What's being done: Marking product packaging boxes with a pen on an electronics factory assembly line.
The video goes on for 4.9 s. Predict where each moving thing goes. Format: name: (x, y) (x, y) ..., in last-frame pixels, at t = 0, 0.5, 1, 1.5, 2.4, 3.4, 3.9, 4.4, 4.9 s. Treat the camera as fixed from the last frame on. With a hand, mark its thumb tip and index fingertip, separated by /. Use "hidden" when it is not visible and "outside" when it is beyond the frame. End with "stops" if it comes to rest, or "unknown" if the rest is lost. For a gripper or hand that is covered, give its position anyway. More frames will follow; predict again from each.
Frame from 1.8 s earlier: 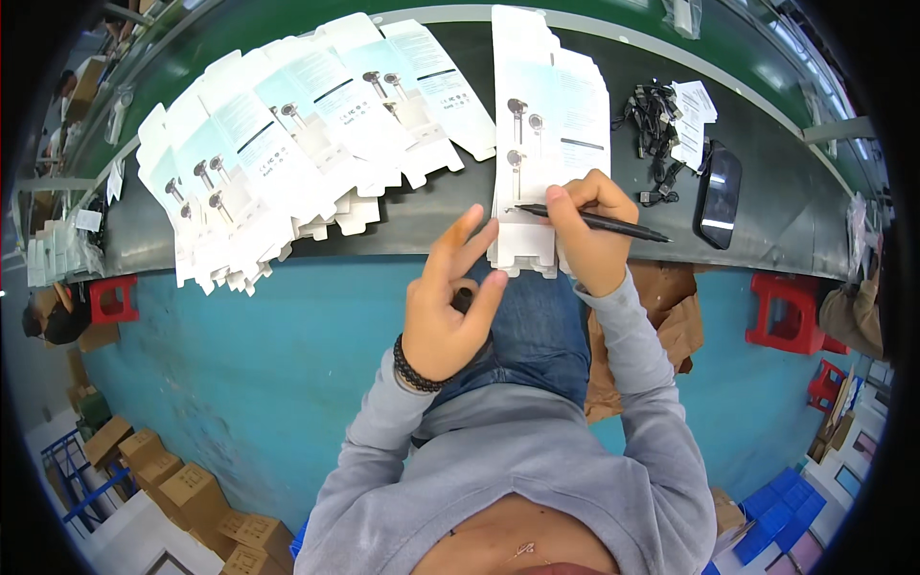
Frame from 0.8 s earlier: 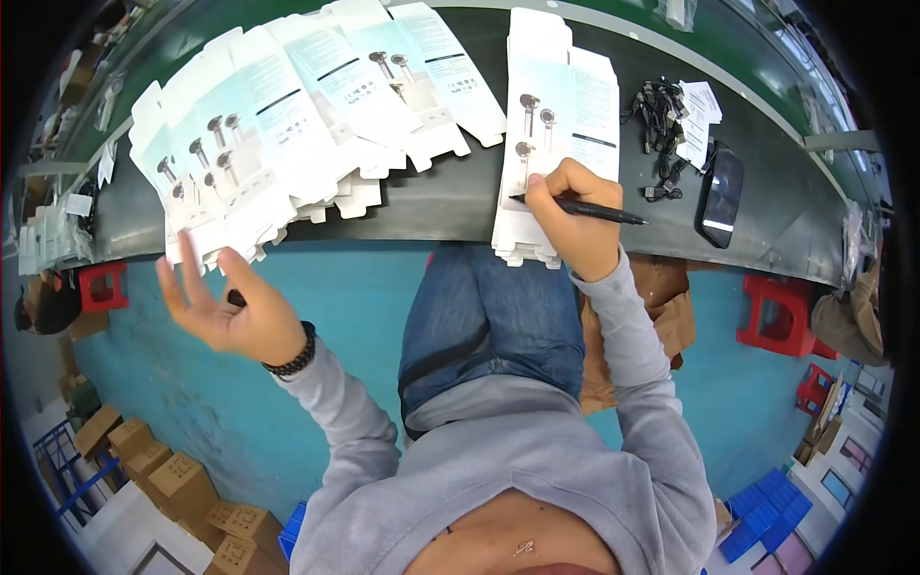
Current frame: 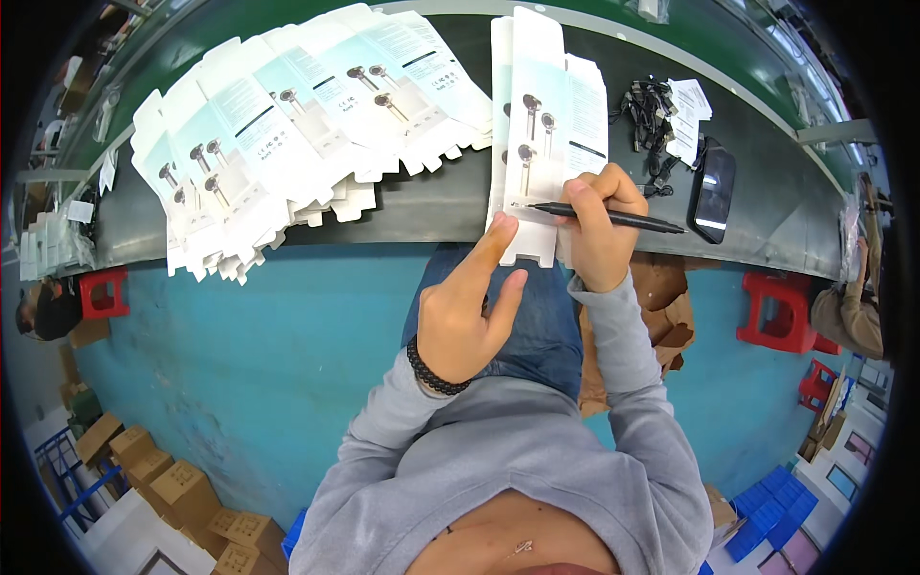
black marker pen: (605, 217) (672, 233) (558, 215) (571, 215) (564, 205) (645, 209) (569, 209) (576, 233) (620, 220)
black pen cap: hidden hidden hidden (415, 283) (253, 293) (266, 289) (273, 286) (437, 300) (418, 295)
flat white and teal box: (558, 141) (471, 129) (274, 143) (272, 155) hidden hidden hidden hidden hidden
flat white and teal box: hidden (538, 144) (538, 144) (538, 144) (277, 151) (268, 157) (268, 157) (268, 157) hidden
flat white and teal box: hidden hidden hidden hidden (548, 144) (436, 128) (325, 133) (325, 133) hidden
flat white and teal box: hidden hidden hidden hidden hidden (552, 149) (552, 149) (546, 162) (352, 126)
left hand: (510, 277)/(491, 215) (413, 242)/(345, 180) (255, 235)/(204, 233) (446, 255)/(412, 208) (252, 245)/(205, 228) (387, 231)/(318, 174) (309, 239)/(281, 201) (471, 279)/(457, 250) (327, 249)/(291, 216)
right hand: (572, 184)/(593, 213) (654, 188)/(661, 222) (512, 192)/(532, 211) (528, 193)/(547, 214) (523, 181)/(544, 204) (605, 167)/(625, 199) (527, 185)/(549, 205) (532, 213)/(557, 231) (591, 182)/(610, 211)

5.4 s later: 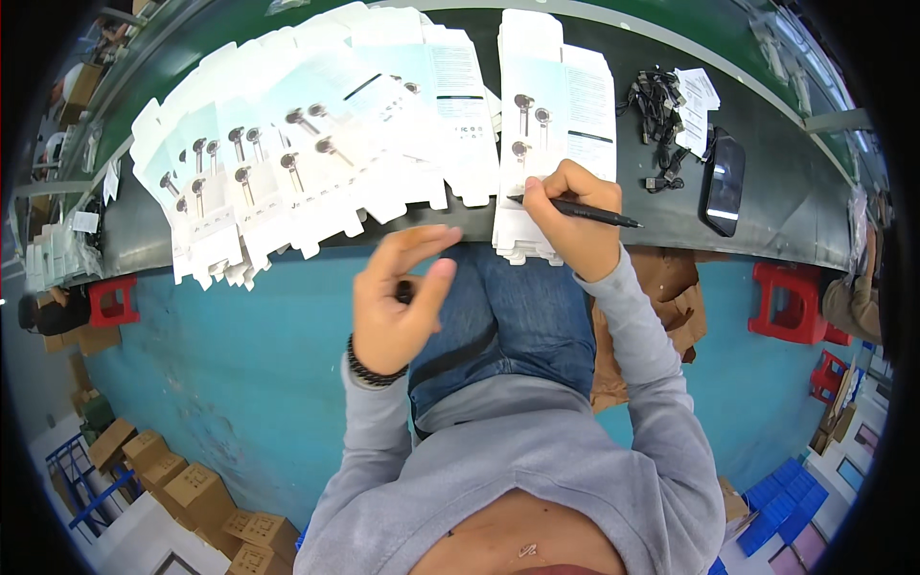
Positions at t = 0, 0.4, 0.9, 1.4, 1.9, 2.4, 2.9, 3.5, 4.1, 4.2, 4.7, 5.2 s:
black marker pen: (575, 210) (589, 228) (649, 228) (579, 200) (591, 198) (616, 203) (654, 196) (565, 206) (631, 202) (644, 199) (571, 202) (602, 212)
black pen cap: (404, 292) (440, 296) (465, 277) (258, 301) (462, 292) (470, 293) (463, 280) (454, 266) (407, 284) (398, 287) (353, 306) (497, 311)
flat white and teal box: (556, 137) (558, 152) (561, 152) (309, 107) (361, 93) (361, 93) hidden hidden hidden hidden hidden hidden
flat white and teal box: hidden hidden hidden (557, 138) (557, 138) (562, 143) (378, 107) (411, 79) (411, 79) hidden hidden hidden
flat white and teal box: hidden hidden hidden hidden hidden hidden (557, 138) (557, 138) (531, 135) (468, 125) (391, 99) (411, 85)
left hand: (443, 264)/(433, 229) (486, 274)/(453, 217) (495, 254)/(439, 188) (278, 248)/(235, 231) (501, 271)/(488, 232) (514, 268)/(475, 202) (351, 222)/(263, 181) (496, 245)/(474, 201) (468, 240)/(412, 173) (398, 240)/(338, 183) (381, 258)/(335, 235) (528, 295)/(518, 246)
right hand: (532, 185)/(555, 204) (546, 201)/(570, 223) (633, 190)/(647, 221) (534, 179)/(557, 198) (546, 174)/(565, 196) (575, 170)/(593, 198) (613, 155)/(625, 183) (522, 184)/(543, 199) (607, 163)/(619, 196) (605, 155)/(615, 185) (532, 183)/(552, 200) (561, 182)/(577, 209)

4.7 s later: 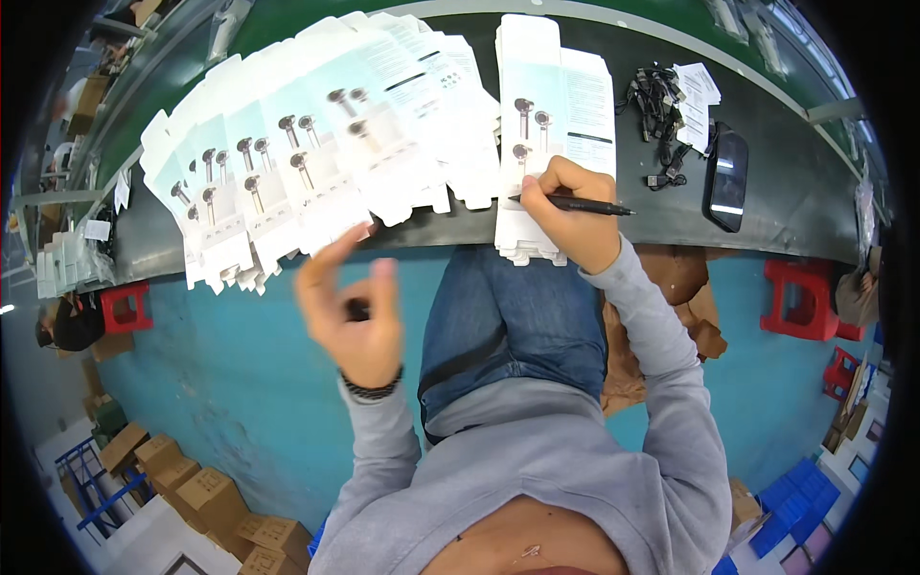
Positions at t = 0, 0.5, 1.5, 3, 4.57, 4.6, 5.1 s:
black marker pen: (571, 203) (602, 211) (629, 257) (613, 219) (619, 217) (621, 215) (650, 194)
black pen cap: (356, 309) (499, 312) (471, 320) (482, 308) (474, 282) (477, 279) (463, 280)
flat white and teal box: (388, 108) (407, 93) (407, 93) hidden hidden hidden hidden
flat white and teal box: (556, 139) (560, 146) (574, 185) (407, 92) hidden hidden hidden
flat white and teal box: hidden hidden (531, 97) (563, 143) (327, 133) (327, 133) hidden
flat white and teal box: hidden hidden hidden hidden (561, 138) (556, 139) (339, 122)
left hand: (384, 263)/(339, 241) (530, 296)/(519, 248) (497, 299)/(462, 246) (521, 290)/(477, 215) (508, 270)/(488, 210) (516, 266)/(496, 206) (314, 240)/(265, 201)
right hand: (531, 185)/(552, 201) (560, 183)/(577, 209) (603, 226)/(626, 250) (581, 182)/(599, 210) (584, 186)/(603, 211) (589, 185)/(609, 210) (615, 154)/(629, 178)

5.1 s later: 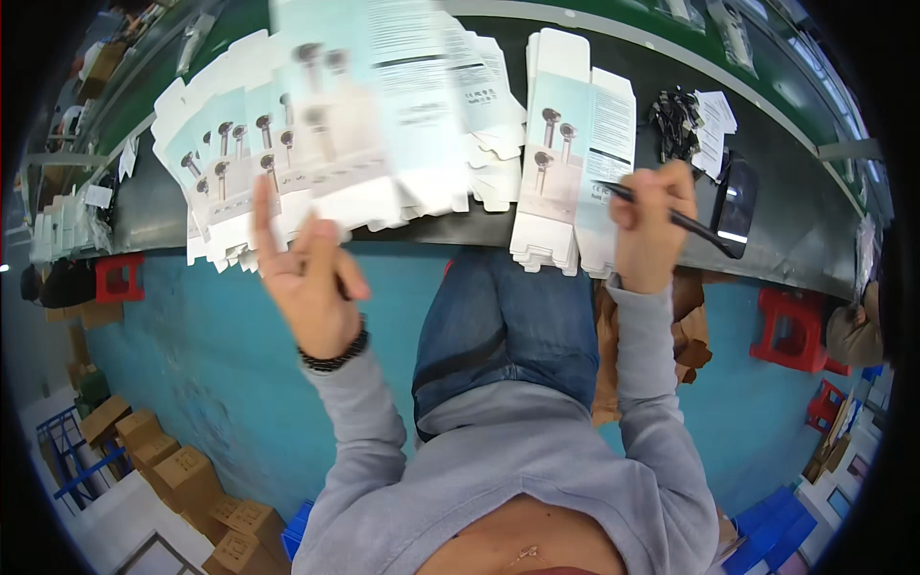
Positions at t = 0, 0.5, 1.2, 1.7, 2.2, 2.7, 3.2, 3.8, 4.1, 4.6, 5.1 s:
black marker pen: (667, 216) (582, 222) (668, 215) (598, 223) (615, 207) (638, 217) (668, 218) (630, 217) (616, 225) (583, 233) (585, 223)
black pen cap: (478, 281) (465, 280) (453, 269) (337, 294) (485, 276) (489, 273) (305, 266) (479, 288) (480, 284) (472, 276) (472, 266)
flat white and teal box: (374, 108) (443, 86) (443, 86) (443, 86) hidden hidden hidden hidden hidden hidden hidden
flat white and teal box: (578, 154) (578, 154) (550, 145) (346, 126) (346, 109) hidden hidden hidden hidden hidden hidden
flat white and teal box: hidden hidden hidden (583, 151) (583, 151) (580, 155) (352, 117) (339, 117) stops
left hand: (335, 225)/(285, 180) (486, 256)/(492, 215) (488, 249)/(439, 183) (367, 253)/(295, 214) (519, 257)/(501, 200) (524, 253)/(480, 174) (323, 227)/(263, 194) (514, 270)/(504, 222) (516, 269)/(501, 221) (510, 257)/(495, 215) (509, 250)/(491, 205)
right hand: (638, 174)/(648, 198) (547, 194)/(564, 216) (646, 172)/(655, 203) (559, 195)/(576, 217) (576, 179)/(589, 204) (606, 185)/(617, 208) (651, 180)/(662, 209) (604, 182)/(612, 201) (579, 197)/(596, 215) (550, 212)/(567, 221) (546, 202)/(561, 212)

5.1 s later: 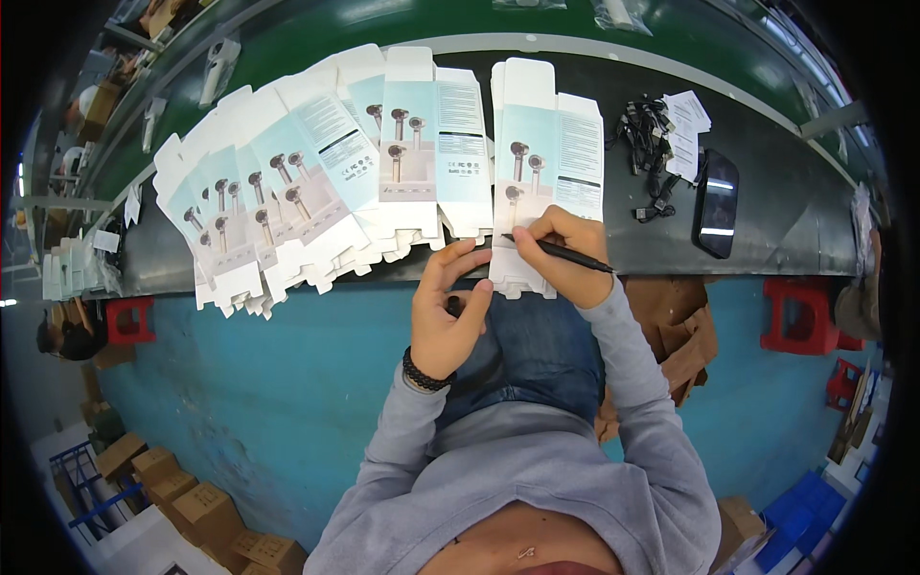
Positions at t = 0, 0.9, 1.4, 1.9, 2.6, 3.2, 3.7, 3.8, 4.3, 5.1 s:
black marker pen: (559, 252) (666, 563) (656, 568) (592, 258) (564, 258) (653, 232) (571, 244) (564, 248) (571, 244) (604, 244)
black pen cap: (454, 305) (307, 342) (234, 359) (460, 324) (462, 313) (368, 327) (281, 338) (356, 338) (466, 316) (411, 323)
flat white and teal box: (549, 180) (332, 175) (318, 179) (318, 179) (318, 179) hidden hidden hidden hidden hidden
flat white and teal box: hidden (547, 201) (547, 201) (547, 201) (543, 190) (502, 191) (317, 197) stops
flat white and teal box: hidden hidden hidden hidden hidden hidden (546, 189) (546, 189) (546, 189) (375, 174)
left hand: (487, 286)/(468, 246) (302, 297)/(234, 259) (229, 311)/(169, 316) (488, 301)/(461, 255) (494, 292)/(474, 249) (456, 293)/(399, 226) (300, 290)/(255, 265) (389, 302)/(362, 266) (499, 298)/(491, 268) (349, 282)/(296, 245)
right hand: (519, 237)/(536, 244) (664, 423)/(732, 458) (605, 538)/outside (545, 242)/(573, 258) (529, 234)/(547, 251) (654, 207)/(660, 223) (532, 226)/(553, 245) (528, 229)/(548, 247) (535, 224)/(553, 244) (572, 213)/(587, 240)

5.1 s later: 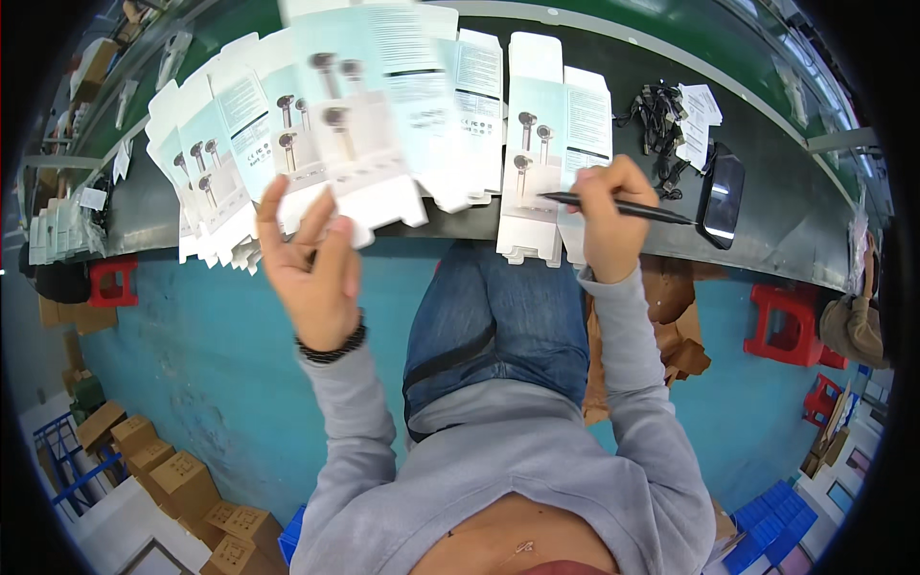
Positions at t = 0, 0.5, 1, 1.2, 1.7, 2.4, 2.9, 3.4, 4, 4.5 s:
black marker pen: (615, 207) (613, 212) (612, 216) (624, 224) (623, 234) (715, 251) (575, 215) (570, 219) (650, 274) (583, 226)
black pen cap: (407, 272) (366, 274) (461, 277) (494, 278) (474, 311) (365, 248) (253, 262) (259, 277) (473, 317) (264, 286)
flat white and teal box: (381, 115) (401, 93) (442, 66) stops
flat white and teal box: (558, 151) (558, 151) (562, 150) (553, 163) (557, 170) (438, 73) (295, 122) (316, 121) (316, 121) hidden
flat white and teal box: hidden hidden hidden hidden hidden (556, 155) (556, 155) (556, 155) (571, 192) (306, 120)
left hand: (344, 223)/(289, 182) (400, 243)/(378, 236) (508, 270)/(493, 240) (533, 271)/(502, 217) (510, 295)/(476, 240) (400, 200)/(359, 137) (260, 215)/(250, 200) (264, 230)/(250, 215) (499, 298)/(489, 248) (291, 235)/(225, 218)

